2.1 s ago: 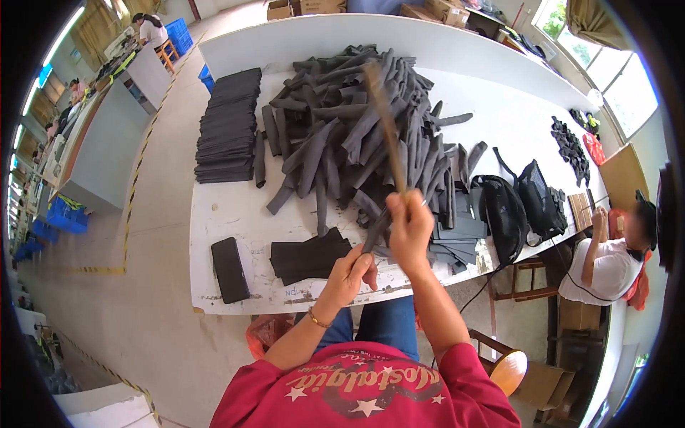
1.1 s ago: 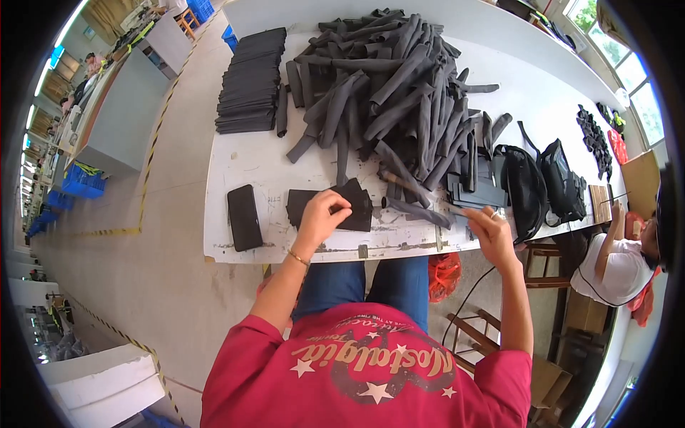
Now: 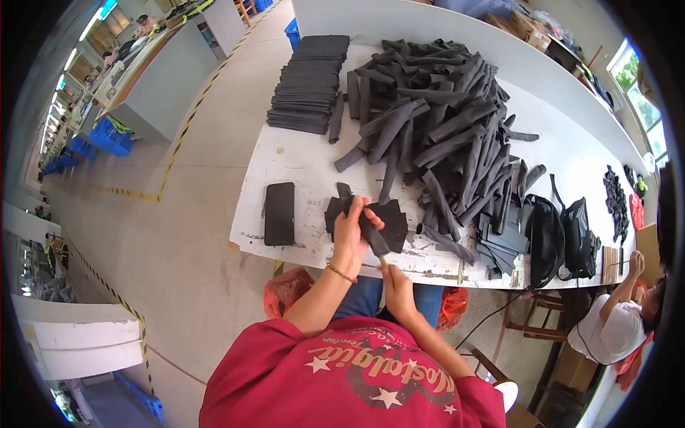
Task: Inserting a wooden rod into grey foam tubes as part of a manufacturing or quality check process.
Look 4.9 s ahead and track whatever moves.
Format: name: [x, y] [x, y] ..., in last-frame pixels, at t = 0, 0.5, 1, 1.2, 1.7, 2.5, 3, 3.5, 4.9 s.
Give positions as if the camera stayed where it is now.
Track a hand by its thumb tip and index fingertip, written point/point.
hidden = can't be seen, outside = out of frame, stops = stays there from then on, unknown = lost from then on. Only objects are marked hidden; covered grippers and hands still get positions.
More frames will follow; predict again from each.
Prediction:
wooden rod: [382, 260] [389, 273] [397, 302] [417, 240] [458, 188] [450, 194] [445, 189] [451, 84] [445, 246]
grey foam tube: [364, 221] [369, 218] [363, 237] [386, 211] [394, 239] [407, 230] [405, 254] [412, 149] [427, 92]
left hand: [357, 198]/[367, 200] [315, 186]/[323, 184] [339, 173]/[348, 179] [360, 190]/[368, 195] [356, 190]/[365, 199] [389, 204]/[378, 192] [413, 229]/[416, 244] [383, 232]/[383, 250] [381, 211]/[380, 208]
right hand: [385, 271]/[383, 270] [404, 306]/[401, 309] [422, 340]/[422, 347] [416, 285]/[422, 283] [432, 239]/[432, 236] [423, 237]/[426, 242] [424, 237]/[421, 243] [436, 102]/[437, 108] [476, 271]/[476, 265]

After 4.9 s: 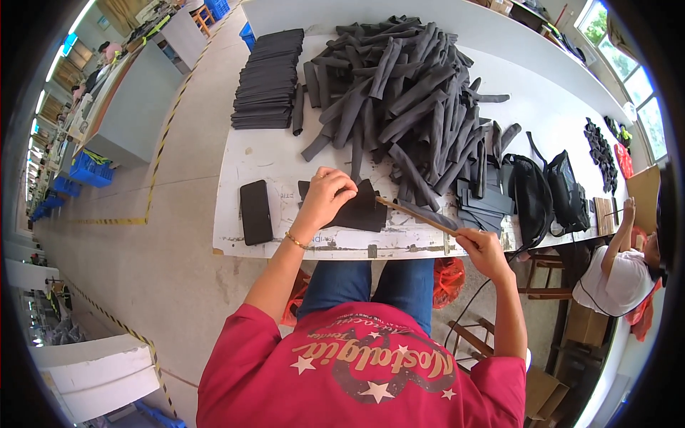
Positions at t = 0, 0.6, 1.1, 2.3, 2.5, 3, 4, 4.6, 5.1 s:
wooden rod: [425, 218] [346, 214] [360, 252] [411, 155] [402, 96] [392, 73] [417, 234] [353, 212] [366, 264]
grey foam tube: [348, 193] [341, 212] [338, 219] [361, 216] [374, 199] [349, 97] stops
grey foam tube: hidden hidden hidden hidden hidden [345, 203] [379, 217] [350, 211] [332, 216]
left hand: [354, 193]/[351, 190] [331, 192]/[337, 191] [322, 182]/[332, 189] [326, 173]/[337, 178] [373, 223]/[377, 235] [373, 207]/[369, 200] [387, 214]/[386, 212] [340, 195]/[356, 199] [307, 164]/[318, 181]
right hand: [461, 239]/[460, 233] [376, 241]/[373, 234] [377, 280]/[374, 278] [393, 219]/[393, 221] [388, 164]/[391, 169] [404, 115]/[410, 108] [441, 252]/[438, 242] [373, 250]/[370, 240] [390, 302]/[390, 309]

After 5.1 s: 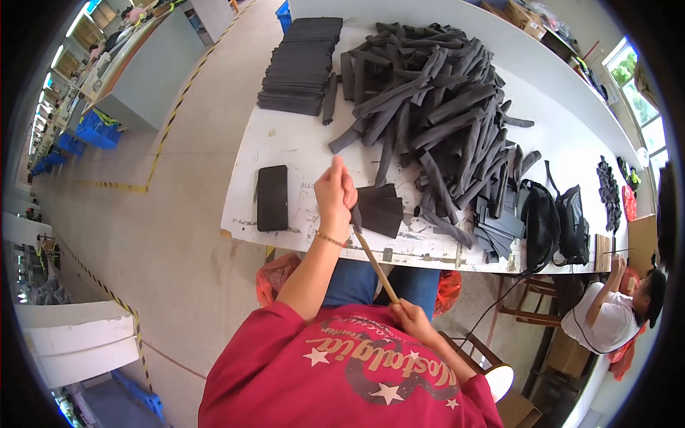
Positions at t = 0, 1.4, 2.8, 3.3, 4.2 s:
wooden rod: [376, 266] [397, 74] [389, 221] [374, 263] [375, 182]
grey foam tube: [354, 214] [368, 152] [383, 139] stops
grey foam tube: hidden hidden [386, 218] [356, 227] [387, 213]
left hand: [337, 157]/[345, 176] [364, 234]/[367, 251] [374, 201]/[355, 176] [346, 185]/[351, 194] [396, 215]/[391, 193]
right hand: [395, 307]/[393, 313] [384, 109]/[390, 124] [414, 251]/[411, 262] [386, 291]/[382, 292] [400, 226]/[403, 226]

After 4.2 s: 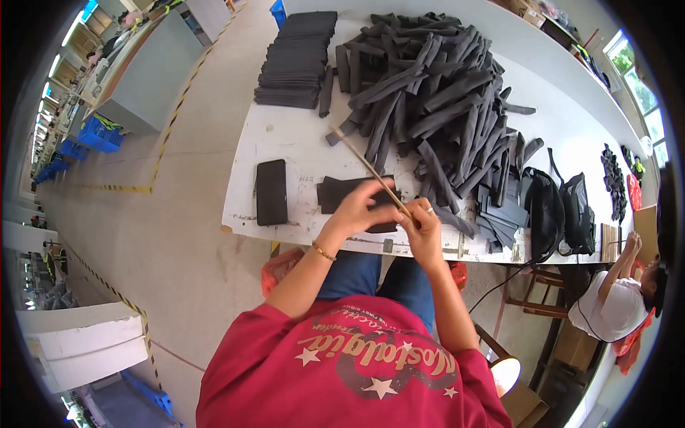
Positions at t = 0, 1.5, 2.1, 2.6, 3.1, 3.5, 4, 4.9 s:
wooden rod: [371, 172] [432, 227] [421, 231] [357, 202] [371, 250] [391, 257] [381, 164] [451, 83]
grey foam tube: [385, 203] [334, 123] stops
grey foam tube: hidden [368, 187] [383, 206] [353, 201] [356, 215] [353, 206] [377, 201] [390, 87]
left hand: [394, 205]/[388, 183] [383, 195]/[380, 191] [397, 207]/[395, 204] [350, 188]/[362, 191] [345, 180]/[352, 188] [314, 159]/[329, 165] [373, 178]/[368, 170] [322, 104]/[312, 114]
right hand: [398, 215]/[402, 216] [459, 257]/[459, 250] [445, 254]/[443, 245] [379, 243]/[379, 227] [383, 277]/[380, 273] [416, 292]/[423, 290] [389, 207]/[392, 207] [450, 119]/[456, 135]

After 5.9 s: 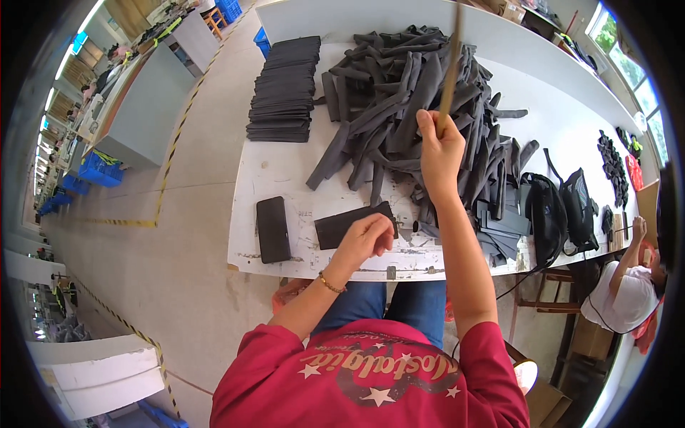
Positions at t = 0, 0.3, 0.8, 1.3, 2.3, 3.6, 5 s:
wooden rod: [451, 71] [403, 76] [427, 81] [378, 98] [394, 234] [400, 295] [425, 110]
grey foam tube: [420, 102] [384, 114] [403, 99] [389, 112] hidden hidden hidden
grey foam tube: hidden hidden hidden [365, 216] [395, 237] [349, 243] [390, 158]
left hand: [389, 219]/[393, 238] [366, 157]/[378, 173] [373, 155]/[385, 165] [369, 217]/[367, 209] [412, 243]/[416, 232] [301, 184]/[316, 196] [377, 220]/[373, 215]
right hand: [423, 112]/[422, 126] [385, 134]/[386, 144] [395, 127]/[395, 135] [386, 131]/[399, 129] [423, 256]/[420, 247] [426, 328]/[428, 331] [448, 161]/[450, 155]

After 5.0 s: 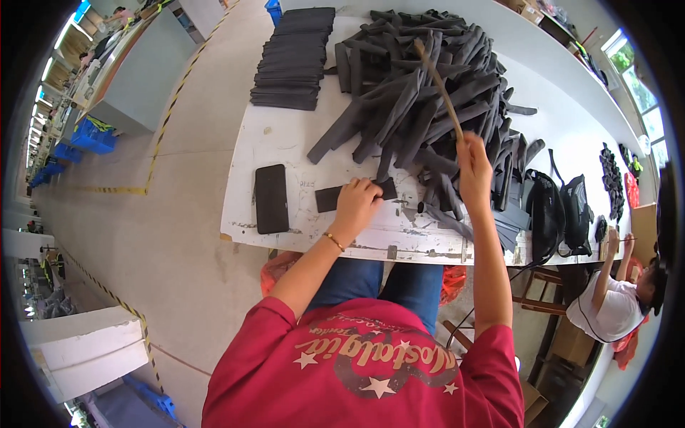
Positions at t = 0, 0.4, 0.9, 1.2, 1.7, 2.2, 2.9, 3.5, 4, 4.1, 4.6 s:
wooden rod: [442, 91] [448, 220] [384, 209] [379, 243] [393, 254] [401, 281] [457, 128] [421, 130] [533, 138] [465, 137] [415, 146]
grey foam tube: [355, 195] [369, 196] [386, 212] [355, 204] [372, 211] [355, 222] [420, 197] [399, 209] [400, 209] [404, 209] [396, 216]
left hand: [381, 197]/[377, 192] [374, 199]/[372, 196] [368, 190]/[356, 164] [355, 185]/[363, 187] [334, 170]/[356, 170] [310, 156]/[321, 169] [404, 217]/[403, 230] [395, 184]/[397, 182] [390, 200]/[388, 199] [391, 199]/[388, 199] [398, 207]/[397, 206]
right hand: [461, 145]/[462, 139] [485, 244]/[485, 237] [412, 245]/[405, 239] [384, 250]/[380, 248] [404, 283]/[398, 286] [426, 312]/[428, 313] [435, 182]/[432, 195] [426, 194]/[427, 191] [496, 171]/[485, 183] [439, 194]/[439, 190] [405, 199]/[406, 200]

